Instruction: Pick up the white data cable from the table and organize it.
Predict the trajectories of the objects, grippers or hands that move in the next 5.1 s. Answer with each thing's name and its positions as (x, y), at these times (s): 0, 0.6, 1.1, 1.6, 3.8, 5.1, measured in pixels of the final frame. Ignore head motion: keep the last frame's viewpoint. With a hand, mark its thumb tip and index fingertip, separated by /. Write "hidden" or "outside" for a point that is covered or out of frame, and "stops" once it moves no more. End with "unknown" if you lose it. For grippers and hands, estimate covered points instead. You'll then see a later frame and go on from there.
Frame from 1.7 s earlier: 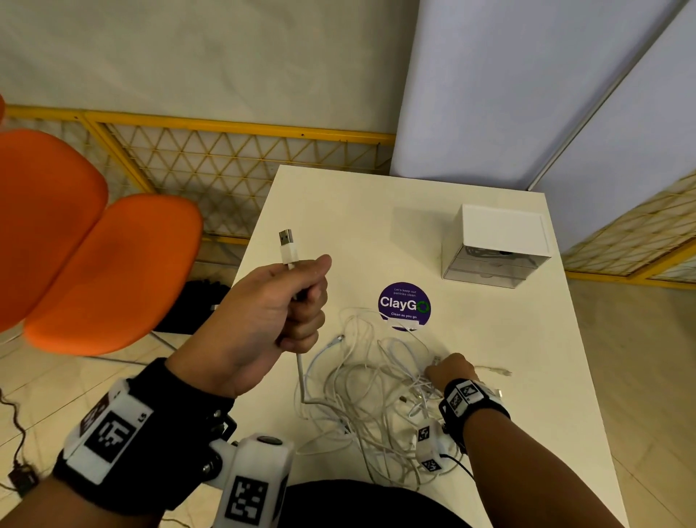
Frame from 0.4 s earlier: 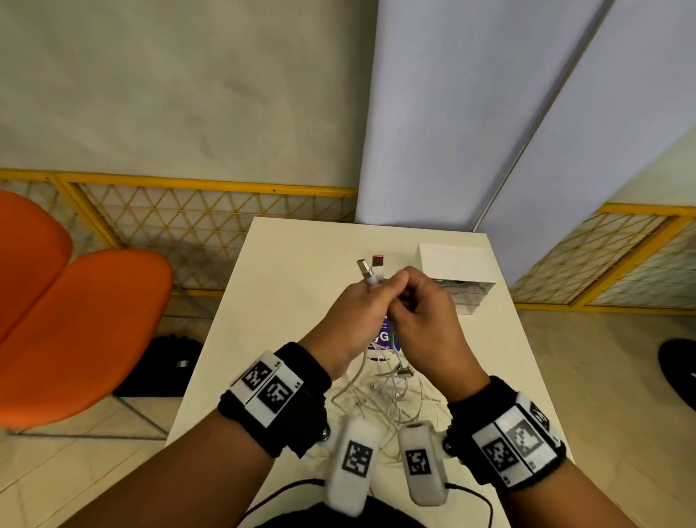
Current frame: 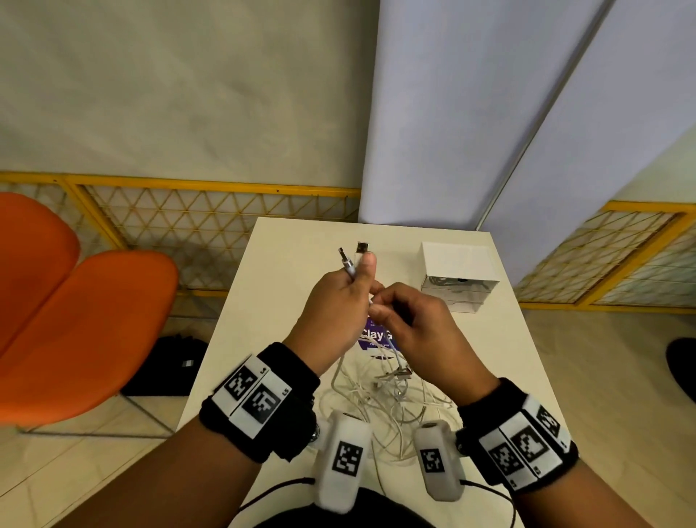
bunch of white USB data cables: (375, 376) (353, 381) (340, 390) (377, 391) (347, 379) hidden
left hand: (370, 249)/(386, 300) (323, 200)/(312, 258) (402, 266)/(364, 293) (393, 315)/(364, 333) (377, 214)/(332, 265) unknown
right hand: (371, 306)/(373, 312) (387, 354)/(394, 373) (405, 371)/(404, 378) (384, 336)/(383, 344) (555, 440)/(569, 426) unknown

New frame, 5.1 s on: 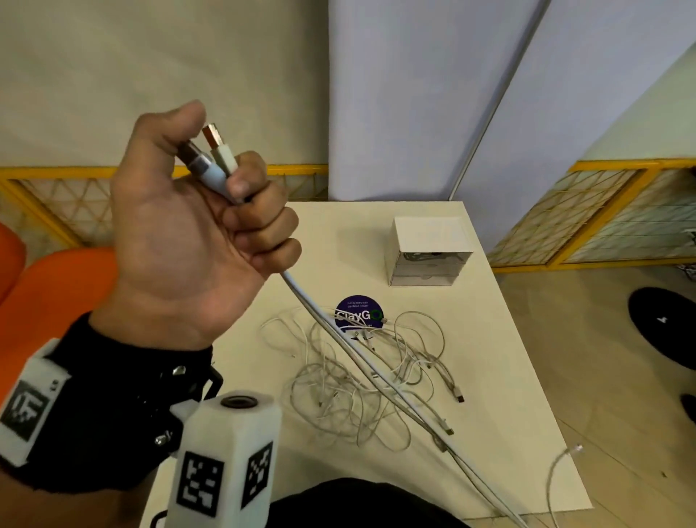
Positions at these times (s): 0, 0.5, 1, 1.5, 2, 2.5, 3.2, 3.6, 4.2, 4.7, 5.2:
bunch of white USB data cables: hidden hidden hidden (310, 390) (308, 396) (309, 385) (335, 359) (354, 353) (342, 357) (320, 346) (351, 360)

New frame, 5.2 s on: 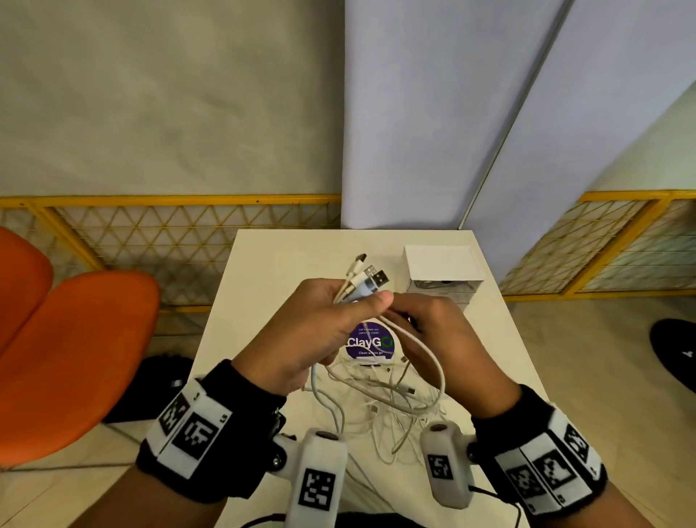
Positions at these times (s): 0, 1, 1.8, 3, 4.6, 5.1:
bunch of white USB data cables: (364, 386) (328, 381) (365, 408) (338, 450) (365, 420) hidden
left hand: (389, 295)/(373, 314) (305, 225)/(298, 261) (364, 267)/(352, 291) (377, 345)/(322, 391) (279, 259)/(235, 358) unknown
right hand: (374, 306)/(368, 320) (408, 367)/(410, 382) (428, 360)/(424, 372) (548, 527)/outside outside unknown

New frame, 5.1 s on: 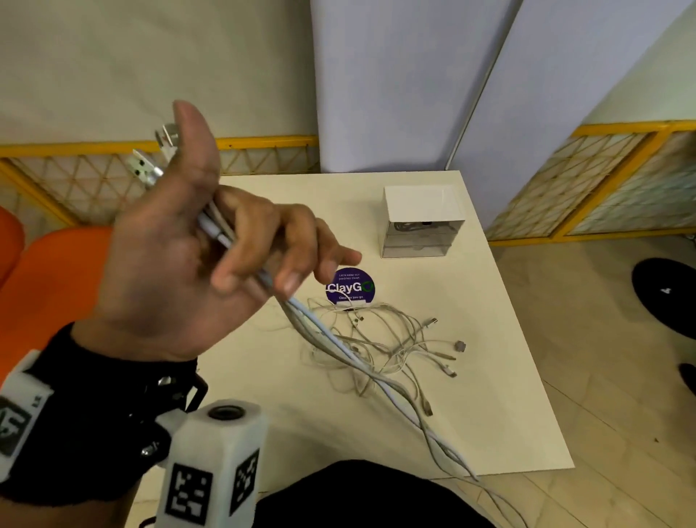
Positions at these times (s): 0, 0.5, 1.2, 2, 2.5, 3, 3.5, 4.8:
bunch of white USB data cables: hidden hidden (338, 367) (349, 355) (362, 354) (332, 343) (314, 363) (330, 351)

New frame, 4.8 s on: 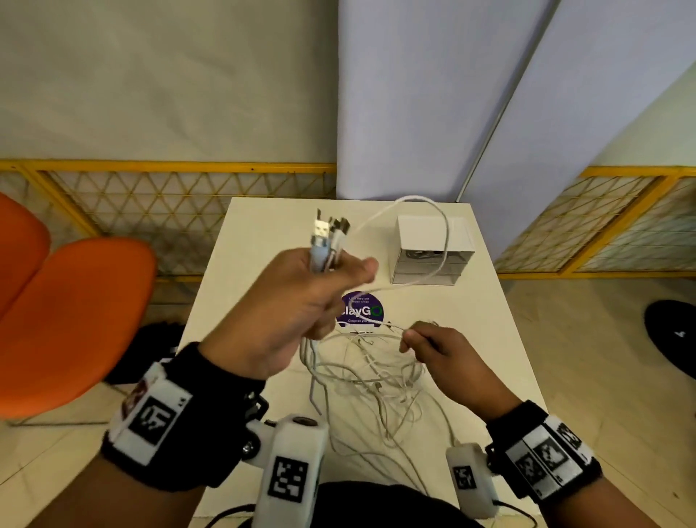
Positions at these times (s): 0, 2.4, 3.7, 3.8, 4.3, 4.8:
bunch of white USB data cables: (343, 370) (383, 352) hidden hidden (362, 359) (354, 333)
left hand: (379, 269)/(367, 281) (394, 234)/(391, 326) unknown
right hand: (405, 332)/(403, 356) (354, 371)/(358, 383) unknown

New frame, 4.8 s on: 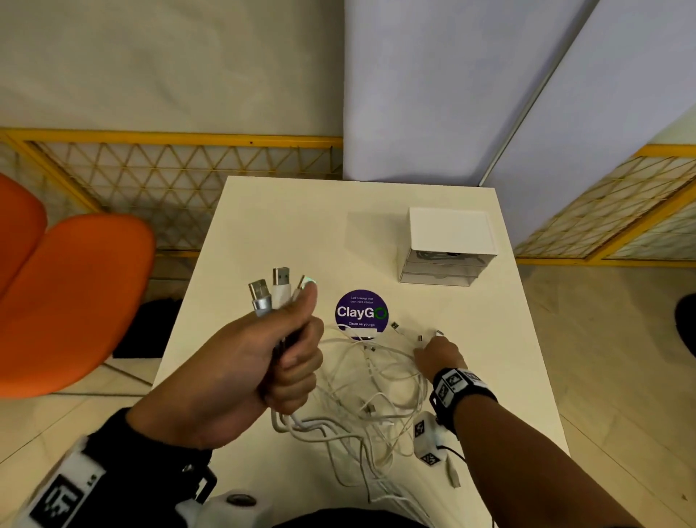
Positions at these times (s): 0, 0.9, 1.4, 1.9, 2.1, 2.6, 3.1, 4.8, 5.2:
bunch of white USB data cables: (332, 419) (341, 400) (343, 418) (324, 412) (321, 391) (321, 437) (301, 418) (314, 426) (308, 468)
left hand: (314, 289)/(279, 360) (347, 295)/(346, 320) (370, 300)/(381, 317) (302, 260)/(309, 294) (272, 242)/(274, 296) (345, 322)/(331, 333) (273, 298)/(210, 330) (352, 382)/(324, 370) (313, 292)/(273, 358)
right hand: (418, 348)/(430, 345) (414, 296)/(404, 322) (363, 318)/(363, 321) (359, 357)/(359, 377) (386, 367)/(387, 390) (345, 344)/(341, 357) (378, 334)/(381, 361) (511, 402)/(500, 402) unknown

